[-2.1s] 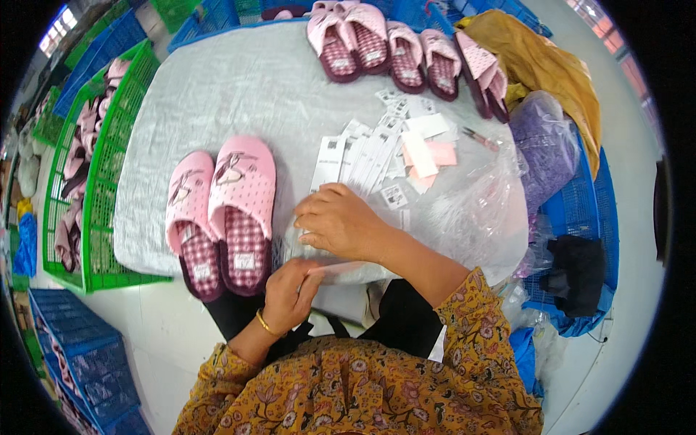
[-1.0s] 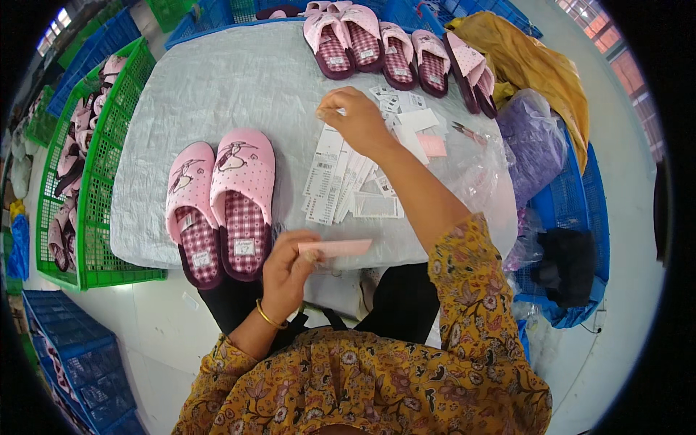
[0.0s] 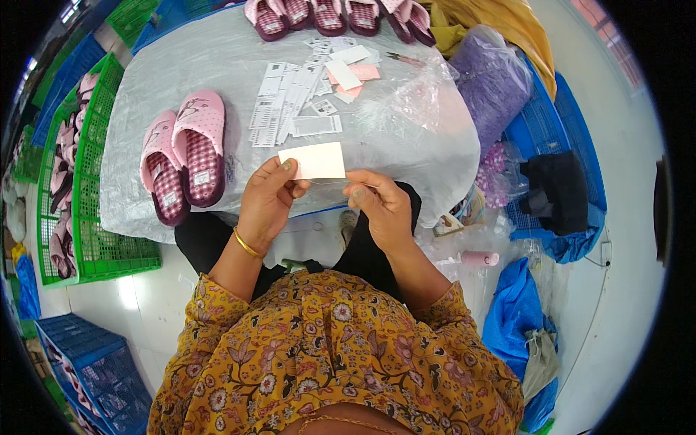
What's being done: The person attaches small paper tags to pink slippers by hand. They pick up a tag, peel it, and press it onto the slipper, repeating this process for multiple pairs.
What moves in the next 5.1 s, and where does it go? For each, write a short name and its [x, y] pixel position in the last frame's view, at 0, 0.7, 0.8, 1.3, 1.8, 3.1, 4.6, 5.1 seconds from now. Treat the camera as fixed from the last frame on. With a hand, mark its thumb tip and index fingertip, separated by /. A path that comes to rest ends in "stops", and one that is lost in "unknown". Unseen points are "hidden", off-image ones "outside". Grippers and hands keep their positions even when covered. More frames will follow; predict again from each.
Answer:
pink Peanuts tag: [312, 162] [319, 172] [314, 173] [312, 167] [323, 174] hidden hidden hidden
long white barcode tag: hidden hidden hidden hidden hidden [289, 108] [283, 127] [306, 192]
clear plastic tag string: [332, 183] [344, 183] [345, 183] [353, 183] [351, 189] hidden hidden hidden
left hand: [289, 161]/[299, 161] [302, 180]/[307, 172] [305, 182]/[307, 173] [292, 176]/[284, 172] [301, 182]/[294, 175] [331, 216]/[326, 213] [285, 108]/[276, 122] [310, 187]/[312, 176]
right hand: [352, 193]/[347, 174] [330, 192]/[325, 181] [325, 193]/[321, 181] [354, 185]/[355, 175] [351, 185]/[349, 179] [341, 225]/[342, 217] [331, 164]/[334, 156] [325, 173]/[327, 165]

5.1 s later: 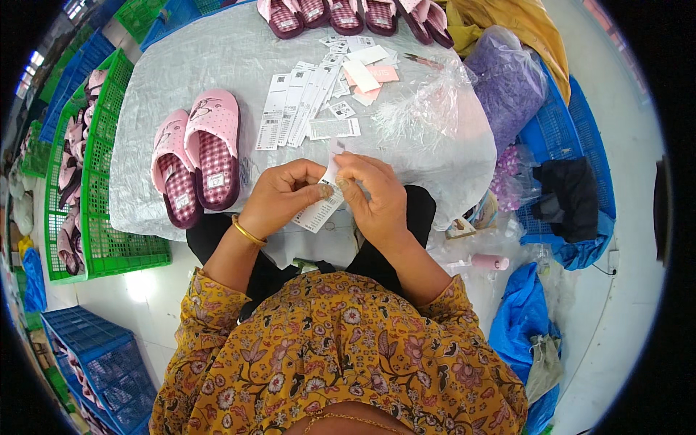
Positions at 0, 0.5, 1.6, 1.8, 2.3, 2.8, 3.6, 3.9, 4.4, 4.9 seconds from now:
long white barcode tag: [323, 198] [331, 198] [342, 194] [333, 203] [339, 212] [355, 217] [352, 190] [345, 173] [351, 181] [352, 204]
small white label tag: [341, 110] [341, 110] [341, 110] [341, 110] [341, 110] [341, 110] [334, 101] [350, 137] [354, 148] [349, 186]
left hand: [327, 193]/[330, 181] [329, 183]/[325, 179] [330, 197]/[328, 194] [330, 197]/[330, 198] [334, 199]/[330, 199] [327, 134]/[323, 119] [319, 108]/[312, 107] [332, 146]/[329, 143] [335, 159]/[335, 153] [347, 185]/[349, 183]
right hand: [343, 180]/[346, 172] [350, 178]/[349, 170] [347, 196]/[347, 187] [344, 201]/[345, 194] [352, 202]/[356, 192] [362, 199]/[364, 193] [370, 166]/[375, 148] [362, 148]/[366, 129] [368, 153]/[366, 141] [360, 186]/[359, 179]

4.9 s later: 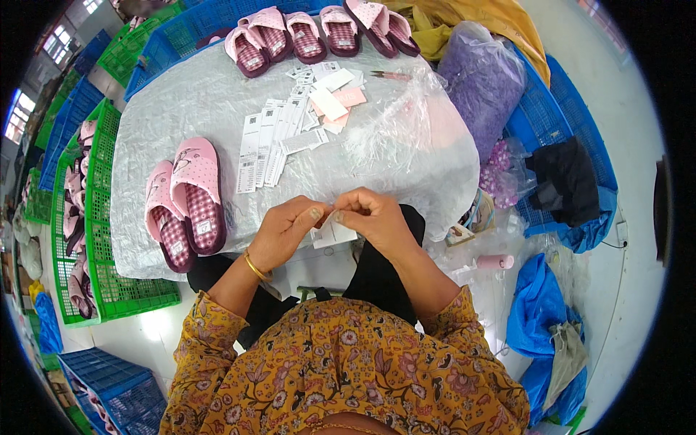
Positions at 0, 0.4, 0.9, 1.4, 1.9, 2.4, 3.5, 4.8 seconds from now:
long white barcode tag: [334, 234] [332, 245] [339, 238] [349, 246] [352, 247] [354, 249] [356, 218] [302, 262]
small white printed tag: hidden hidden hidden [297, 80] [297, 80] [301, 84] [328, 169] [314, 237]
left hand: [323, 217]/[326, 215] [327, 227]/[322, 226] [321, 186]/[319, 181] [296, 97]/[281, 95] [287, 100]/[279, 98] [298, 95]/[290, 92] [316, 170]/[311, 155] [307, 229]/[302, 227]
right hand: [337, 216]/[336, 209] [341, 236]/[344, 226] [346, 223]/[345, 216] [354, 236]/[351, 231] [359, 237]/[357, 233] [359, 236]/[358, 232] [340, 180]/[344, 163] [322, 242]/[322, 230]

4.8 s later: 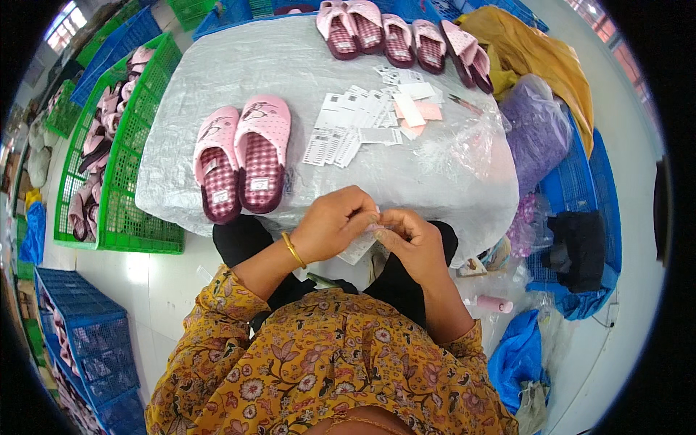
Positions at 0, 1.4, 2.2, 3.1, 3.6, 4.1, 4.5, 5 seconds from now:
pair of pink slippers: [241, 157] [273, 153] [270, 153] [258, 157] [256, 158] [258, 158] [259, 158] [260, 165]
long white barcode tag: [358, 247] [290, 247] [292, 237] stops
left hand: [370, 217]/[365, 214] [276, 156]/[282, 146] [276, 156]/[284, 150] [274, 134]/[275, 127] [264, 167]/[272, 154] [268, 166]/[277, 155] [269, 160]/[276, 157] [252, 138]/[253, 135]
right hand: [377, 234]/[380, 223] [297, 155]/[297, 152] [294, 171]/[299, 152] [287, 144]/[287, 141] [286, 175]/[286, 154] [291, 171]/[292, 155] [288, 169]/[294, 154] [323, 199]/[329, 190]

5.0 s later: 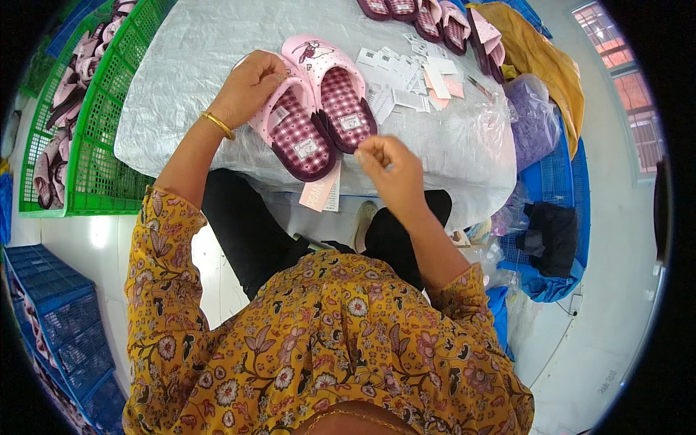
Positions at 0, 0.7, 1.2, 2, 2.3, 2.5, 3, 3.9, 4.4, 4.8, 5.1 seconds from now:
pair of pink slippers: [311, 105] [303, 97] [303, 97] [303, 97] [303, 97] [303, 97] [303, 97] [303, 97] [303, 97] [301, 82] outside
pink Peanuts tag: [319, 189] [351, 189] [355, 153] [342, 158] [328, 154] [324, 154] [323, 156] [327, 155] [332, 146] [314, 121] hidden
long white barcode tag: [333, 194] [337, 191] [351, 170] [349, 167] [349, 166] [347, 166] [346, 166] [348, 162] [355, 152] [344, 133] outside
left hand: [279, 78]/[280, 76] [281, 79]/[278, 79] [288, 79]/[288, 78] [295, 121]/[298, 117] [313, 129]/[310, 126] [313, 128]/[311, 125] [316, 129]/[313, 127] [315, 131]/[315, 129] [303, 126]/[303, 115] [217, 112]/[216, 102] [220, 124]/[219, 114]
right hand: [357, 155]/[363, 146] [353, 174]/[362, 161] [355, 134]/[353, 117] [331, 128]/[331, 128] [332, 129]/[332, 121] [332, 129]/[331, 121] [330, 130]/[330, 122] [329, 127]/[327, 125] [319, 118]/[332, 112] [313, 76]/[306, 47] outside

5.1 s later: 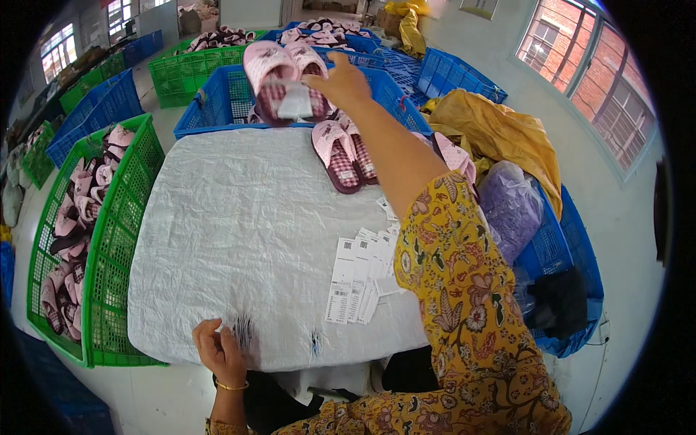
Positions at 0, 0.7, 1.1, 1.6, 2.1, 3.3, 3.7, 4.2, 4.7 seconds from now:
pair of pink slippers: [344, 153] [319, 170] [303, 312] [309, 319] [335, 319] stops
pink Peanuts tag: hidden hidden [426, 248] [426, 248] [418, 250] [425, 289] [422, 284] [465, 283] [456, 284]
left hand: [223, 331]/[220, 324] [238, 327]/[226, 312] [239, 313]/[223, 291] [225, 300]/[219, 289] [215, 298]/[211, 288] [397, 259]/[388, 256] [410, 258]/[398, 262] [454, 265]/[450, 265] [445, 270]/[441, 269]
right hand: [307, 94]/[329, 74] [322, 165]/[328, 157] [291, 307]/[301, 289] [424, 244]/[424, 233] [428, 243]/[427, 245] [421, 275]/[419, 266] [430, 311]/[429, 304] [423, 319]/[425, 317] [422, 329]/[427, 324]

